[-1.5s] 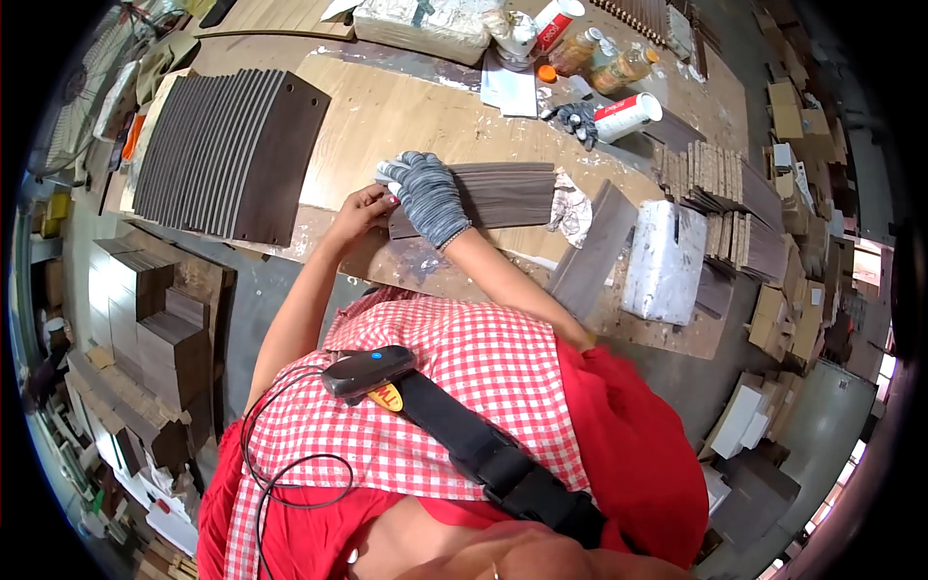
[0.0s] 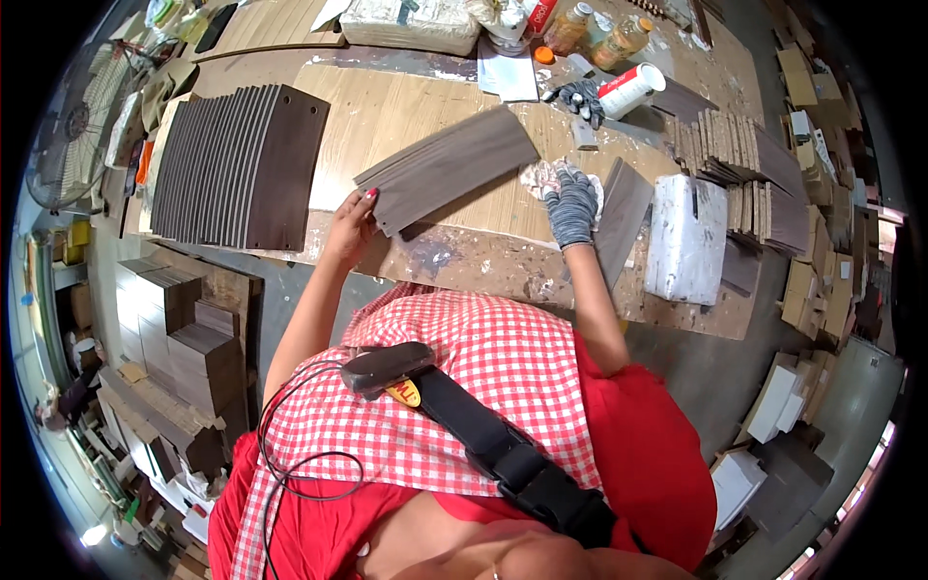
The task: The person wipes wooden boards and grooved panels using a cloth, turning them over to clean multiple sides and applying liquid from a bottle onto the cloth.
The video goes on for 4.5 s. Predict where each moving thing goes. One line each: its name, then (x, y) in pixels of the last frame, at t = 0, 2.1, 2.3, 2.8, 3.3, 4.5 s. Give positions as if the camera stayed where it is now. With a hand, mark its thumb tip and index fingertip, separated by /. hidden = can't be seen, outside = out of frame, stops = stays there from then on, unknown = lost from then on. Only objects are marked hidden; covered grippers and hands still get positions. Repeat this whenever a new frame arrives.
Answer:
dark grooved wooden board: (450, 167) (434, 161) (469, 170) (457, 191) (458, 192) (560, 190)
stained white cloth: (551, 180) (520, 147) (604, 140) (508, 159) (527, 154) (608, 253)
left hand: (373, 195)/(380, 192) (375, 185)/(382, 187) (398, 215)/(407, 194) (406, 239)/(399, 208) (396, 213)/(403, 211) (484, 218)/(517, 209)
right hand: (552, 189)/(562, 164) (525, 150)/(515, 144) (615, 124)/(609, 119) (501, 163)/(505, 147) (522, 156)/(516, 142) (634, 241)/(623, 228)

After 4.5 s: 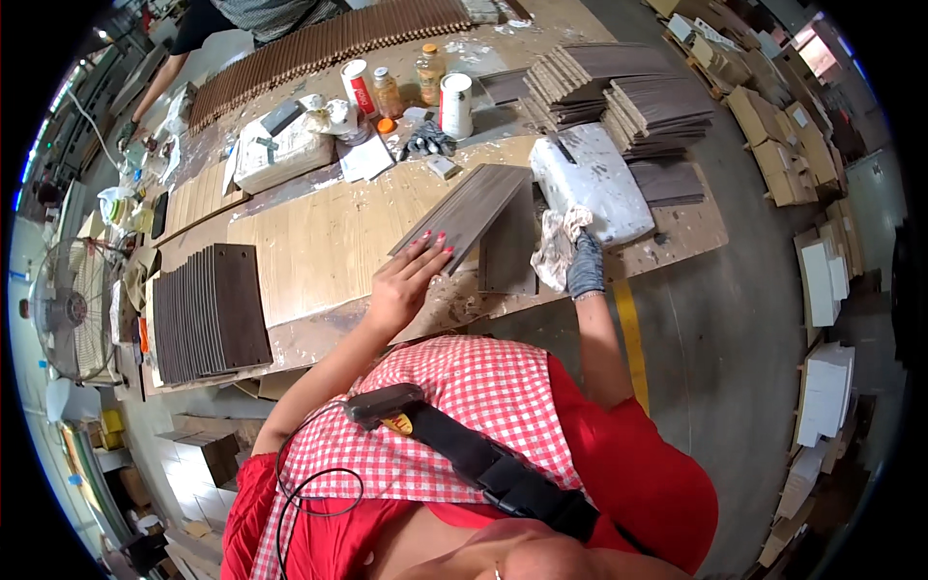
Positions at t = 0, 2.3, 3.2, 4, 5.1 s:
dark grooved wooden board: (467, 216) (565, 230) stops
stained white cloth: (558, 245) (511, 199) (500, 174) (486, 156) (484, 38)
orange-capped bottle of amber liquid: (431, 75) (431, 75) (431, 75) (431, 75) (490, 70)
left hand: (427, 274)/(445, 252) (255, 301)/(228, 292) (279, 284)/(256, 267) (261, 318)/(238, 297) (253, 346)/(230, 324)
right hand: (574, 221)/(559, 216) (516, 207)/(512, 186) (499, 182)/(494, 168) (497, 166)/(491, 144) (487, 43)/(492, 37)

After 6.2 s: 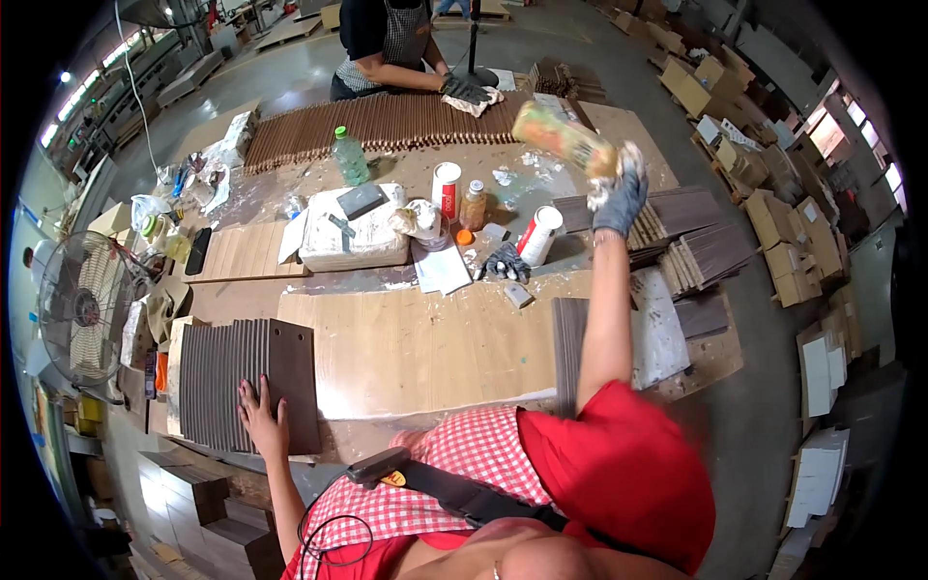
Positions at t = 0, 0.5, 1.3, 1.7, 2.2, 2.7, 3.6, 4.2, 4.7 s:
stained white cloth: (615, 173) (562, 194) (645, 223) (606, 204) (582, 209) (602, 204) (535, 306) (488, 277) (448, 320)
orange-capped bottle of amber liquid: (564, 139) (522, 214) (572, 228) (593, 241) (574, 241) (568, 233) stops
dark grooved wooden board: (294, 384) (294, 384) (294, 384) (294, 384) (294, 384) (332, 376) (400, 349) (435, 346) (420, 358)
right hand: (629, 162)/(622, 156) (574, 198)/(574, 187) (643, 219)/(636, 206) (612, 207)/(617, 196) (582, 212)/(590, 203) (598, 207)/(610, 196) (540, 294)/(531, 287) (485, 284)/(496, 260) (433, 352)/(432, 324)

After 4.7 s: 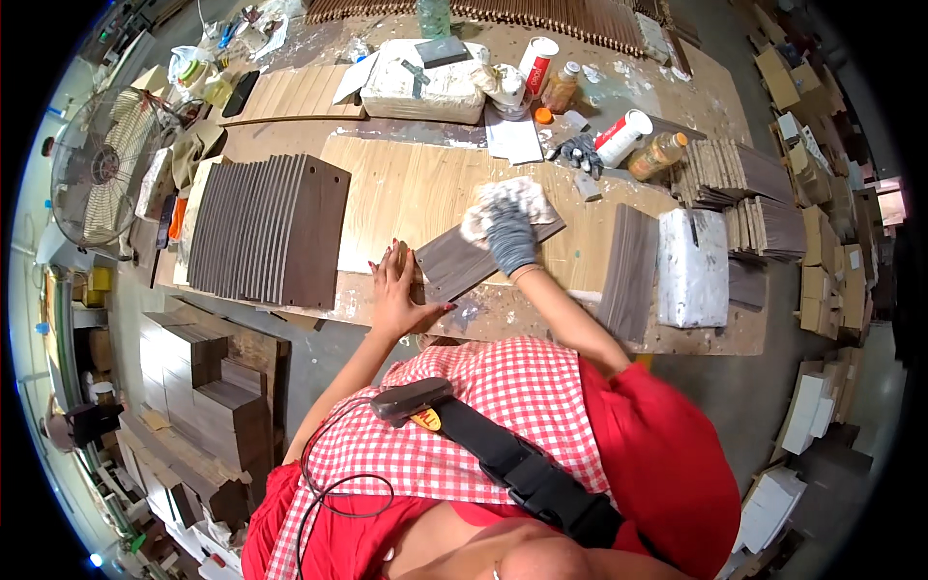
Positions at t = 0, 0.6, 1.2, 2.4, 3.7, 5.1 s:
stained white cloth: (502, 206) (449, 273) (508, 245) (537, 223) (486, 209) (546, 234)
left hand: (441, 309)/(407, 252) (436, 306)/(404, 254) (438, 305)/(407, 249) (439, 304)/(410, 247) (432, 257)/(436, 247) (388, 219)/(408, 204)
right hand: (477, 236)/(482, 206) (448, 287)/(444, 272) (503, 241)/(496, 240) (527, 235)/(524, 225) (491, 204)/(483, 194) (551, 221)/(550, 214)

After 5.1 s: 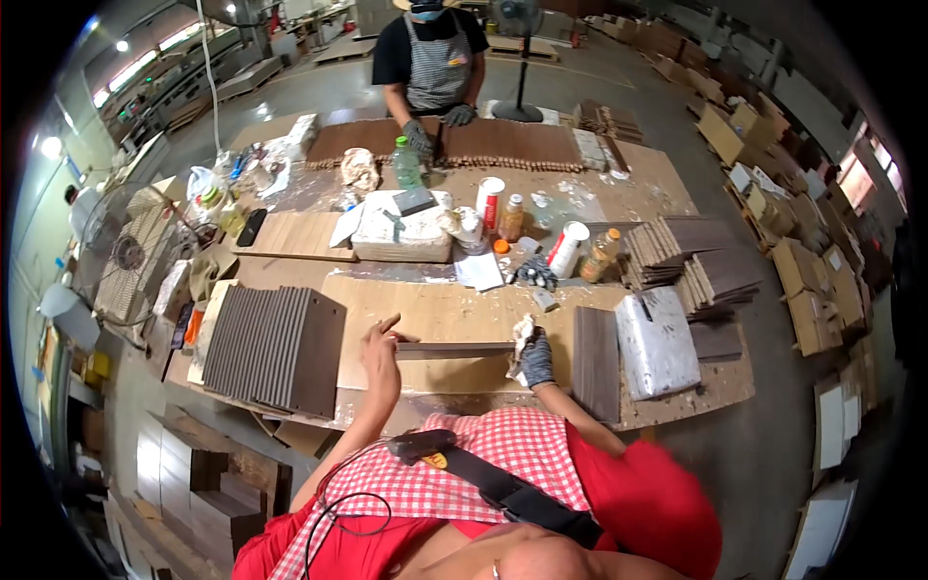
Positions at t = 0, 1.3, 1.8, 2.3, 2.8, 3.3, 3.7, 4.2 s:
stained white cloth: (522, 345) (494, 314) (485, 328) (419, 379) (429, 387) (444, 361) (407, 358) (510, 316)
dark grooved wooden board: (455, 349) (435, 359) (442, 368) (448, 362) (453, 365) (453, 373) (467, 354) (457, 367)
left hand: (388, 336)/(402, 325) (393, 377)/(369, 338) (399, 376)/(401, 368) (394, 368)/(404, 365) (420, 382)/(418, 379) (415, 379)/(418, 376) (420, 384)/(422, 377) (427, 387)/(418, 386)
right hand: (524, 333)/(523, 328) (501, 308)/(495, 296) (485, 312)/(480, 316) (420, 385)/(405, 369) (419, 399)/(421, 366) (444, 360)/(436, 344) (402, 361)/(394, 338) (502, 317)/(496, 307)

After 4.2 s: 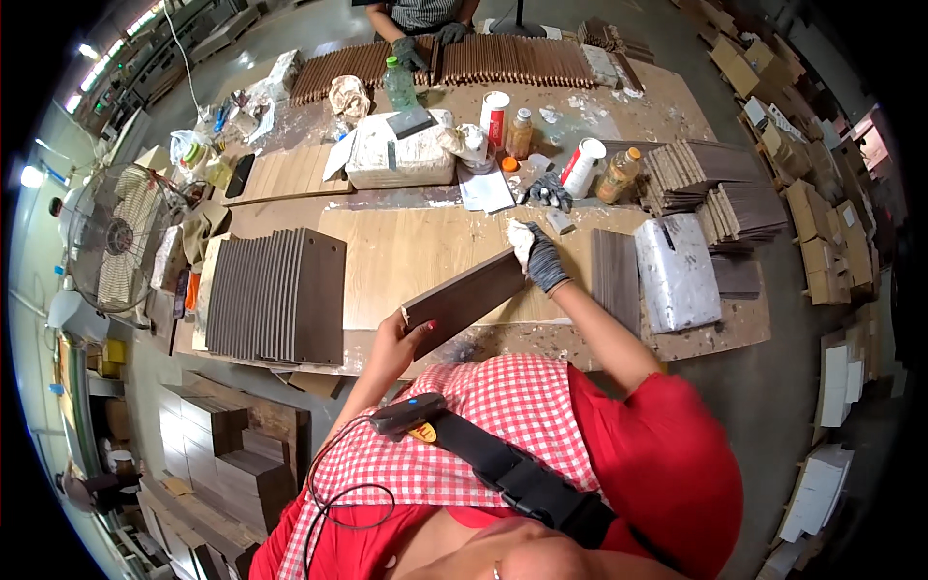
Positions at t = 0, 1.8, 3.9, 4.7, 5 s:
stained white cloth: (521, 241) (581, 241) (525, 198) (473, 278) (462, 306)
dark grooved wooden board: (464, 300) (470, 236) (470, 260) (469, 235) (486, 235)
left hand: (433, 324)/(423, 323) (379, 264)/(404, 256) (423, 286)/(484, 280) (447, 257)/(466, 241) (456, 278)/(471, 261)
right hand: (511, 242)/(505, 231) (568, 220)/(566, 210) (546, 179)/(541, 167) (482, 258)/(489, 256) (465, 312)/(462, 297)

